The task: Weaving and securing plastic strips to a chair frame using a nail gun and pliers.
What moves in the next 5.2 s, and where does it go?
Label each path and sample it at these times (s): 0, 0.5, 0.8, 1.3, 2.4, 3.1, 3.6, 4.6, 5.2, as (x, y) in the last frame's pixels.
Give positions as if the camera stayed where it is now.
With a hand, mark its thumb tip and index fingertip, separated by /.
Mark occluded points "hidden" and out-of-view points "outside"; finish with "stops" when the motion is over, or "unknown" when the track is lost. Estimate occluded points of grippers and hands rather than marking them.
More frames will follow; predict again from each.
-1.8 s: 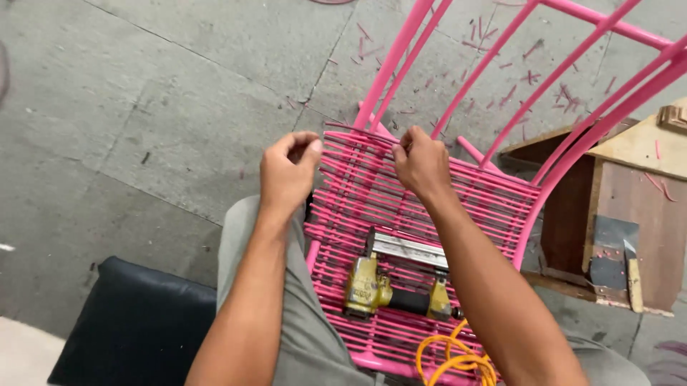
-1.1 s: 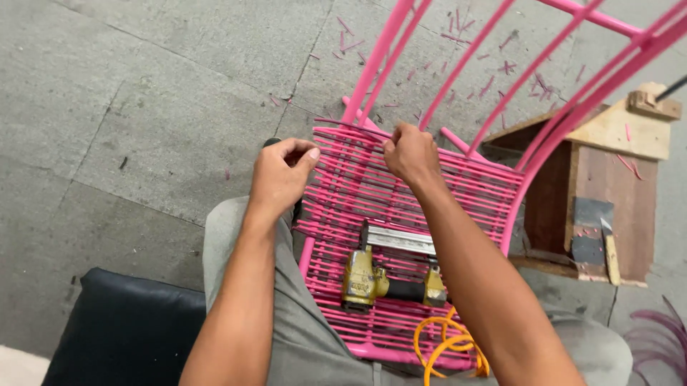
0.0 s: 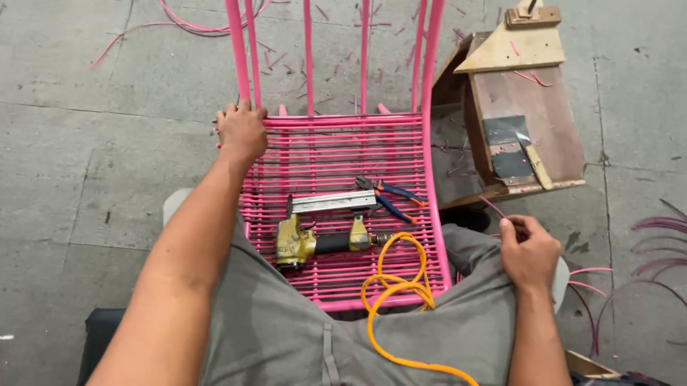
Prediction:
short dark purple plastic strip: (505, 218) (492, 207) (488, 210) (512, 225) (468, 240) (473, 241) (474, 233) (470, 230) (467, 232)
left hand: (257, 127)/(263, 116) (272, 193)/(268, 160) (277, 220)/(273, 215) (279, 241)/(275, 225) (293, 231)/(288, 216) (255, 156)/(246, 162) (252, 161)/(266, 163) (250, 157)/(264, 175) (315, 187)/(307, 159)
right hand: (506, 218)/(509, 216) (494, 208)/(498, 206) (488, 214)/(493, 209) (495, 229)/(500, 223) (458, 242)/(458, 236) (468, 246)/(464, 241) (472, 240)/(464, 236) (470, 238)/(463, 236) (466, 238)/(459, 235)

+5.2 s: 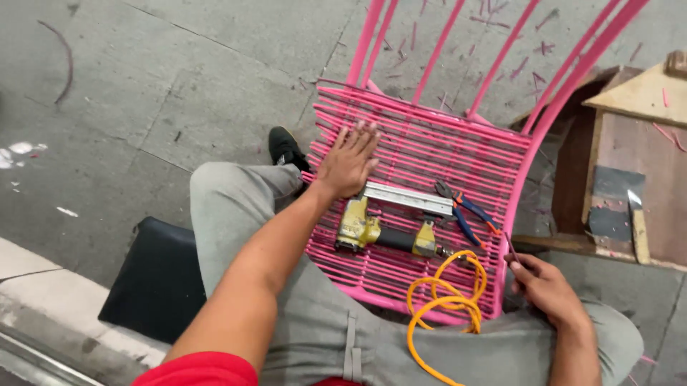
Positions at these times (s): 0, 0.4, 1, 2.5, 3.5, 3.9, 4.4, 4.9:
short dark purple plastic strip: (516, 258) (517, 259) (523, 260) (516, 275) (512, 268) (512, 266) (510, 265) (507, 262)
left hand: (376, 160)/(378, 129) (373, 156)/(370, 122) (367, 147)/(363, 118) (278, 137)/(273, 130) stops
right hand: (513, 265)/(505, 258) (516, 267)/(507, 261) (519, 268)/(510, 262) (509, 281)/(504, 271) (505, 274)/(500, 263) stops

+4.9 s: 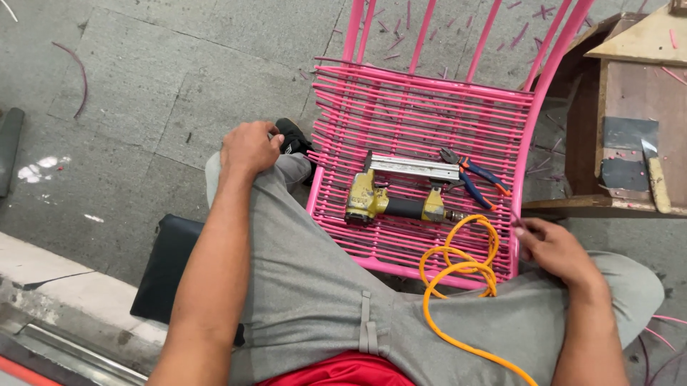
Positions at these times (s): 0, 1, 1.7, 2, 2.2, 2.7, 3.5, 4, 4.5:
short dark purple plastic strip: (523, 225) (524, 227) (522, 227) (521, 227) (522, 227) (521, 228) (539, 204) (376, 237) (509, 255)
left hand: (281, 139)/(276, 134) (267, 151)/(262, 147) (265, 153)/(261, 149) (265, 152)/(261, 148) (266, 152)/(262, 148) (269, 150)/(265, 147) (271, 140)/(271, 137) (351, 183)/(377, 185) (531, 263)/(529, 275)
right hand: (517, 234)/(513, 230) (517, 235)/(512, 233) (514, 233)/(510, 228) (514, 232)/(510, 228) (514, 232)/(511, 227) (513, 234)/(510, 228) (530, 216)/(524, 210) (532, 281)/(529, 257) outside

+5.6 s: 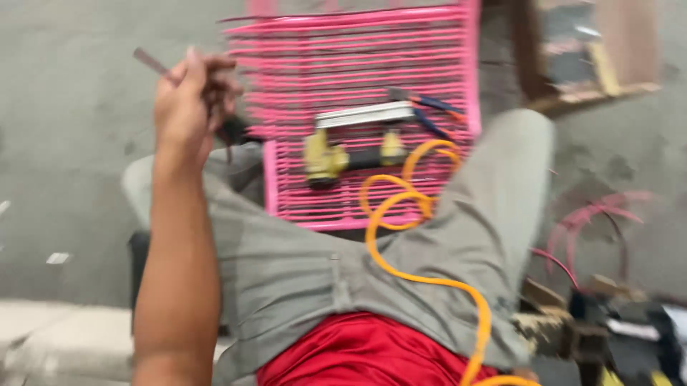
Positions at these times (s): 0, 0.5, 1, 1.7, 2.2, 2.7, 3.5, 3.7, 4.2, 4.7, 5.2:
short dark purple plastic strip: (188, 91) (254, 124) (266, 121) (270, 117) (273, 117) (275, 118) (279, 118) stops
green-handled cutting pliers: hidden hidden (562, 217) (296, 181) (295, 175) (296, 172) stops
left hand: (190, 53)/(226, 68) (275, 106)/(279, 115) (286, 129)/(284, 138) (286, 120)/(277, 131) (288, 122)/(278, 131) (289, 122)/(279, 134) (294, 119)/(285, 131) stops

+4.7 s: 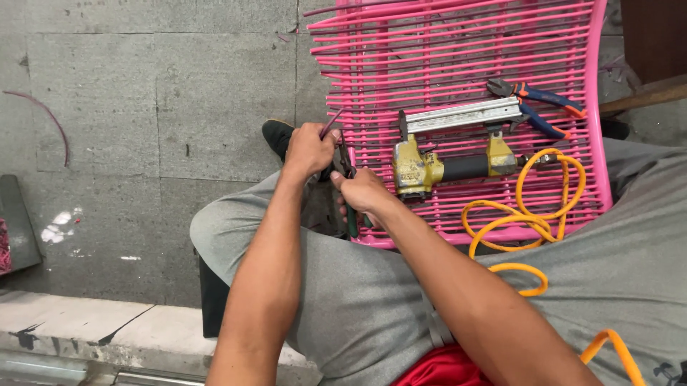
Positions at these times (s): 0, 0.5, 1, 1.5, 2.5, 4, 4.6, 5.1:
short dark purple plastic strip: (325, 129) (325, 127) (323, 127) (319, 128) (307, 128) (312, 137) (262, 116) (216, 160)
green-handled cutting pliers: (349, 187) (350, 186) (349, 186) (345, 188) (351, 209) (477, 200) hidden hidden
orange air hose: (513, 220) (513, 220) (513, 220) (513, 220) (513, 220) (513, 220) (593, 231) (578, 228)
left hand: (338, 130)/(329, 139) (339, 130)/(332, 138) (337, 128)/(332, 138) (334, 128)/(332, 136) (322, 127)/(319, 141) (335, 134)/(329, 145) (274, 109)/(280, 120) (230, 139)/(232, 128)
right hand: (332, 174)/(338, 192) (327, 187)/(341, 198) (320, 194)/(342, 206) (325, 195)/(337, 202) (328, 212)/(343, 224) (456, 224)/(465, 227) (668, 218)/(631, 221) outside

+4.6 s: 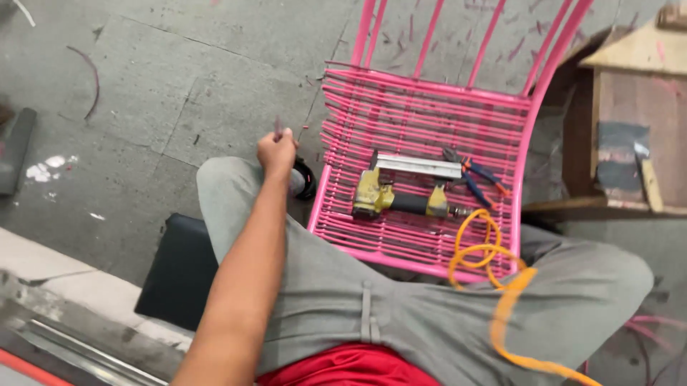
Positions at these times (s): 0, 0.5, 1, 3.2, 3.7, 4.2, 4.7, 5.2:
short dark purple plastic strip: (278, 133) (234, 143) (263, 161) hidden hidden hidden (394, 203) (370, 223)
orange air hose: (505, 279) (509, 295) (484, 284) (432, 277) stops
long pink plastic strip: hidden hidden hidden hidden (550, 278) (626, 284) (457, 244) (368, 209)
left hand: (289, 131)/(291, 141) (250, 131)/(254, 126) (274, 147)/(297, 150) (119, 150)/(156, 162) unknown
right hand: (563, 284)/(540, 285) outside outside (485, 252)/(483, 252) (540, 279)/(540, 274) (620, 289)/(621, 290) (484, 264)/(483, 243) (434, 235)/(442, 221)

